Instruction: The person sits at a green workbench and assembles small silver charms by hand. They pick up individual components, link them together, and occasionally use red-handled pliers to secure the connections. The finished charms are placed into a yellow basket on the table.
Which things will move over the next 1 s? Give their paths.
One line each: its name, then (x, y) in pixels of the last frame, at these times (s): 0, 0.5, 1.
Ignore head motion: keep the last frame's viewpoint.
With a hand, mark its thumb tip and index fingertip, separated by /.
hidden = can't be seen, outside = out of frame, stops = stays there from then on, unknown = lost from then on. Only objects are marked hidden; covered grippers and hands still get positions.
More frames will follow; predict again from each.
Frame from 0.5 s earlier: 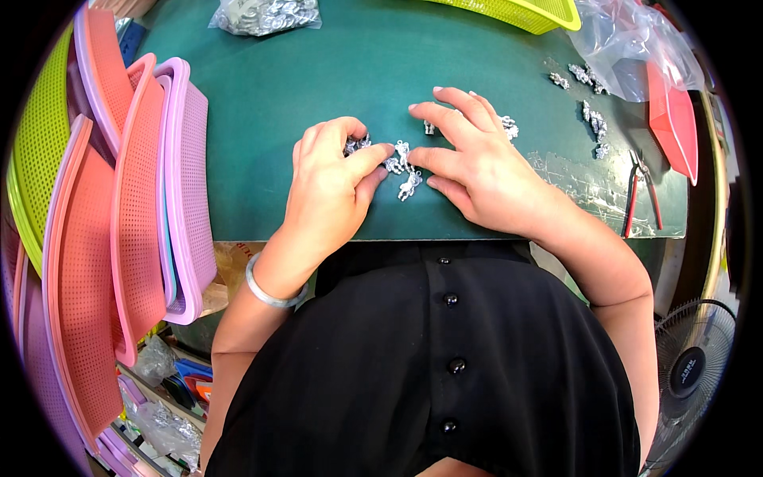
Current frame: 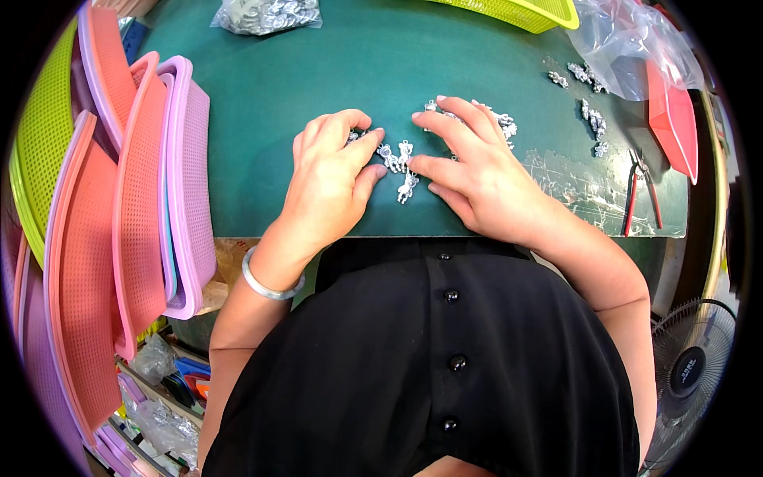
left hand: (373, 174)/(381, 133) (374, 172)/(385, 132) (393, 188)/(395, 144)
right hand: (437, 181)/(419, 164) (446, 191)/(428, 175) (444, 137)/(441, 106)

